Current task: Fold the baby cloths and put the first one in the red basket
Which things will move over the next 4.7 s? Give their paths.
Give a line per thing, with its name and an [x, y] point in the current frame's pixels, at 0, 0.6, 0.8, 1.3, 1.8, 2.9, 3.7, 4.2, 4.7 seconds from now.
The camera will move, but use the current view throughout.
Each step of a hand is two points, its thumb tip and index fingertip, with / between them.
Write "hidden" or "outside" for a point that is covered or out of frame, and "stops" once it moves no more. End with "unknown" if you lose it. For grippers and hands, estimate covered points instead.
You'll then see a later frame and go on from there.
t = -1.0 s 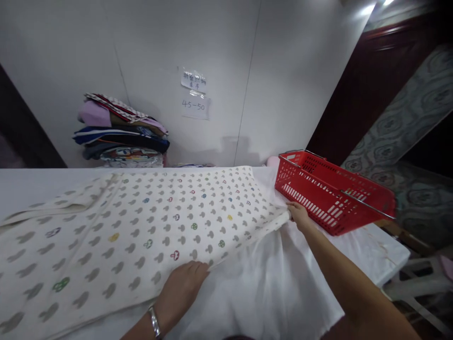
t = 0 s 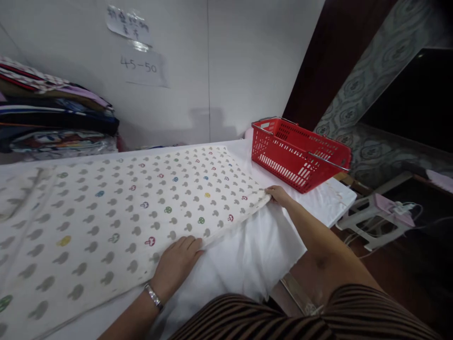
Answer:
white mushroom-print baby cloth: [117, 210] [109, 210] [110, 210] [116, 212] [119, 217] [116, 219] [128, 210] [122, 211] [113, 208]
left hand: [200, 249]/[200, 246] [174, 221]/[172, 210] [164, 213]/[156, 202] [154, 196]/[148, 188] [149, 182]/[144, 177] [146, 191]/[141, 183] [144, 191]/[140, 181] [144, 190]/[141, 181] [167, 223]/[166, 213]
right hand: [265, 190]/[266, 192] [246, 191]/[243, 184] [225, 192]/[223, 183] [203, 180]/[204, 175] [183, 172]/[184, 167] [188, 172]/[190, 167] [209, 156]/[211, 154] [217, 161]/[220, 157] [245, 182]/[244, 178]

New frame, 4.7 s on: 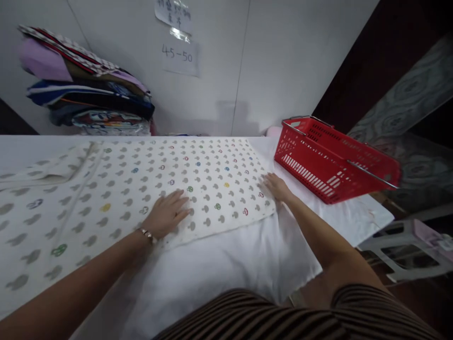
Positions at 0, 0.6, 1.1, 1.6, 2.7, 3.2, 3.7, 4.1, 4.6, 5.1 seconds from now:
white mushroom-print baby cloth: [145, 185] [136, 201] [134, 200] [135, 191] [141, 170] [144, 184] [142, 189] [143, 189] [145, 190] [145, 182]
left hand: [189, 208]/[188, 199] [195, 239]/[197, 232] [193, 237]/[192, 237] [162, 235]/[171, 231] unknown
right hand: [266, 181]/[264, 176] [254, 224]/[246, 217] [260, 213]/[251, 206] [274, 197]/[267, 194] [276, 170]/[271, 168] [281, 197]/[273, 193] [274, 200]/[267, 194] [253, 206]/[247, 205] [259, 215]/[251, 213] [265, 211]/[258, 206]

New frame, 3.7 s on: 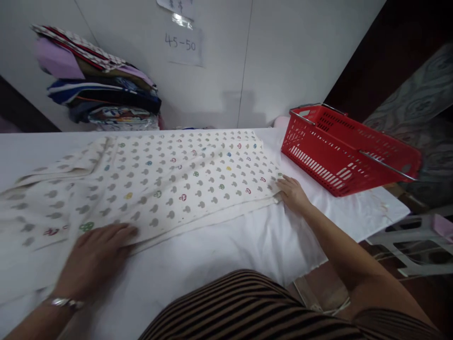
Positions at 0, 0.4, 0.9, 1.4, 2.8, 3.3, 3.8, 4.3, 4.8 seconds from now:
white mushroom-print baby cloth: [154, 181] [154, 182] [156, 182] [156, 175] [163, 178] [163, 177] [164, 176] [167, 175] [163, 176]
right hand: [280, 192]/[273, 187] [259, 197]/[253, 197] [265, 206]/[257, 205] [270, 203]/[264, 198] [283, 179]/[285, 179] [281, 180]/[285, 183] [285, 181]/[286, 186] [285, 184]/[287, 188] [282, 188]/[287, 190]

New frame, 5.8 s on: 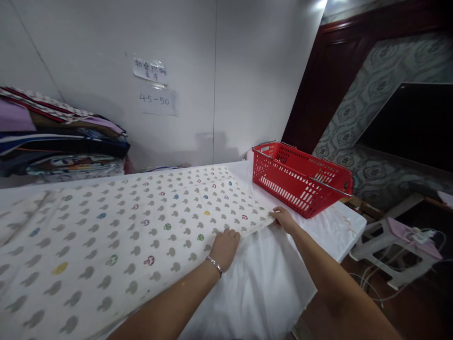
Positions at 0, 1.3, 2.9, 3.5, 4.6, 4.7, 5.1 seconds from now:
white mushroom-print baby cloth: [118, 230] [120, 230] [149, 237] [119, 252] [110, 242] stops
left hand: [232, 243]/[238, 239] [236, 264]/[247, 254] [128, 316]/[134, 305] outside unknown
right hand: [271, 214]/[273, 212] [254, 199]/[255, 199] [212, 248]/[204, 228] outside outside outside outside

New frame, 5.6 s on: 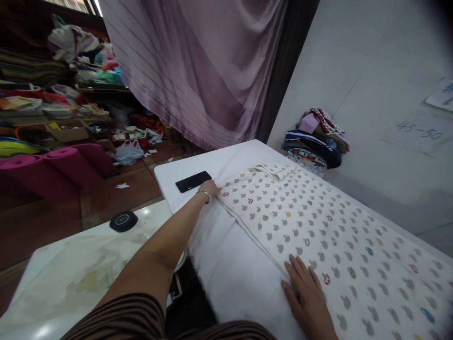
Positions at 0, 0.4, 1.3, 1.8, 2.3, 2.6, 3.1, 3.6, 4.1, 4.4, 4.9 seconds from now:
white mushroom-print baby cloth: [333, 230] [352, 245] [331, 237] [325, 234] [322, 234] [322, 235] [321, 234] [321, 234] [324, 231] [327, 231] [326, 228]
left hand: [218, 192]/[217, 191] [214, 185]/[214, 183] [233, 209]/[233, 214] [231, 209]/[231, 214] [227, 207]/[228, 214] [227, 206]/[226, 211] [222, 207]/[223, 209] [221, 209]/[220, 212] [221, 204]/[217, 208] [220, 193]/[214, 196] [220, 182]/[219, 183]
right hand: [287, 285]/[285, 262] [286, 284]/[283, 265] [253, 232]/[253, 234] [253, 232]/[252, 235] [254, 232]/[252, 236] [254, 232]/[252, 236] [250, 234]/[248, 235] [248, 235]/[248, 238] [247, 236]/[244, 234] [247, 237]/[242, 237] [257, 221]/[250, 223]

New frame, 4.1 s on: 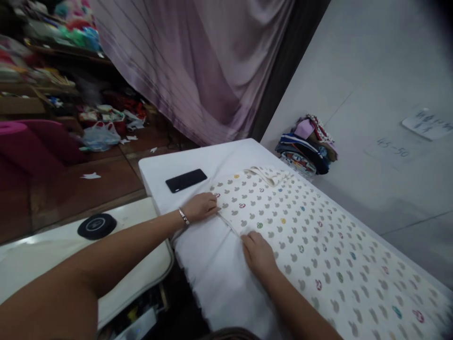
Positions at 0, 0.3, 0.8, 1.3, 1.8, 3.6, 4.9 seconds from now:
white mushroom-print baby cloth: [326, 242] [327, 241] [325, 237] [313, 229] [294, 219] [269, 209] [259, 199]
left hand: [220, 208]/[215, 212] [217, 195]/[211, 198] [217, 183]/[216, 184] [217, 183]/[214, 186] [213, 184]/[210, 188] stops
right hand: [246, 244]/[242, 241] [246, 244]/[241, 244] [257, 228]/[250, 229] [271, 178]/[272, 177] [286, 146]/[284, 144] [251, 162]/[252, 165] unknown

